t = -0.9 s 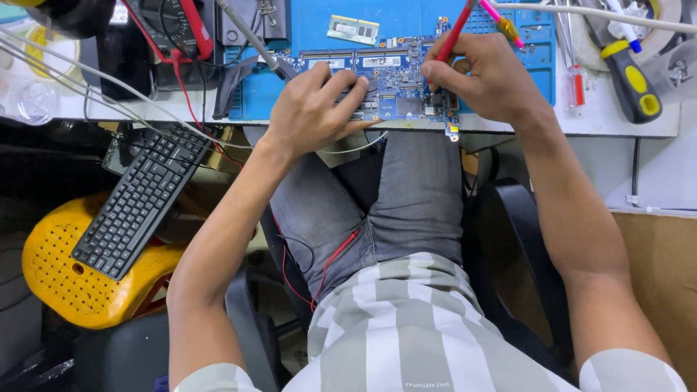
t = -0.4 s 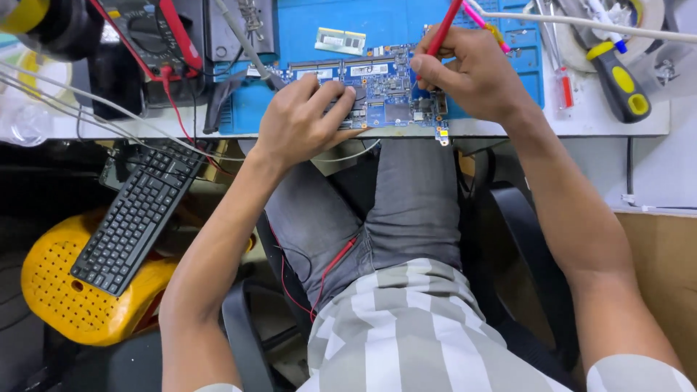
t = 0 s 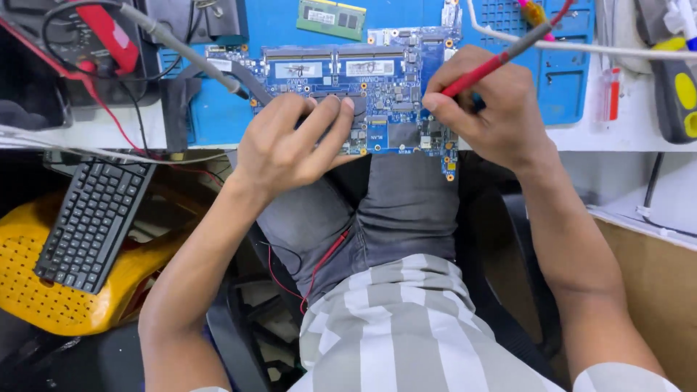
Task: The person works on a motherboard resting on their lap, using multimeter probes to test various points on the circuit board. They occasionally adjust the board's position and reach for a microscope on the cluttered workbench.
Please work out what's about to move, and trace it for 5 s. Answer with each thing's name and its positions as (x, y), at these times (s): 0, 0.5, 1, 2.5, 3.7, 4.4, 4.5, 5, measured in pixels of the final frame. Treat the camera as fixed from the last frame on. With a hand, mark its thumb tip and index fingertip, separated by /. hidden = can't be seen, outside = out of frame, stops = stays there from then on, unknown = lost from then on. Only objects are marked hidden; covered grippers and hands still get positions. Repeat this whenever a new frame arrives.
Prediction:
blue laptop motherboard: (351, 98) (343, 85) (341, 83) (389, 56) (352, 95) (346, 87) stops
left hand: (364, 147)/(347, 104) (349, 98)/(346, 101) (347, 97)/(344, 101) (371, 84)/(336, 64) (381, 160)/(351, 97) (396, 119)/(406, 98) (398, 120)/(406, 96) (402, 117)/(411, 100)
right hand: (426, 94)/(434, 99) (419, 95)/(433, 119) (419, 93)/(433, 117) outside/(449, 34) (433, 84)/(435, 88) (422, 106)/(430, 102) stops

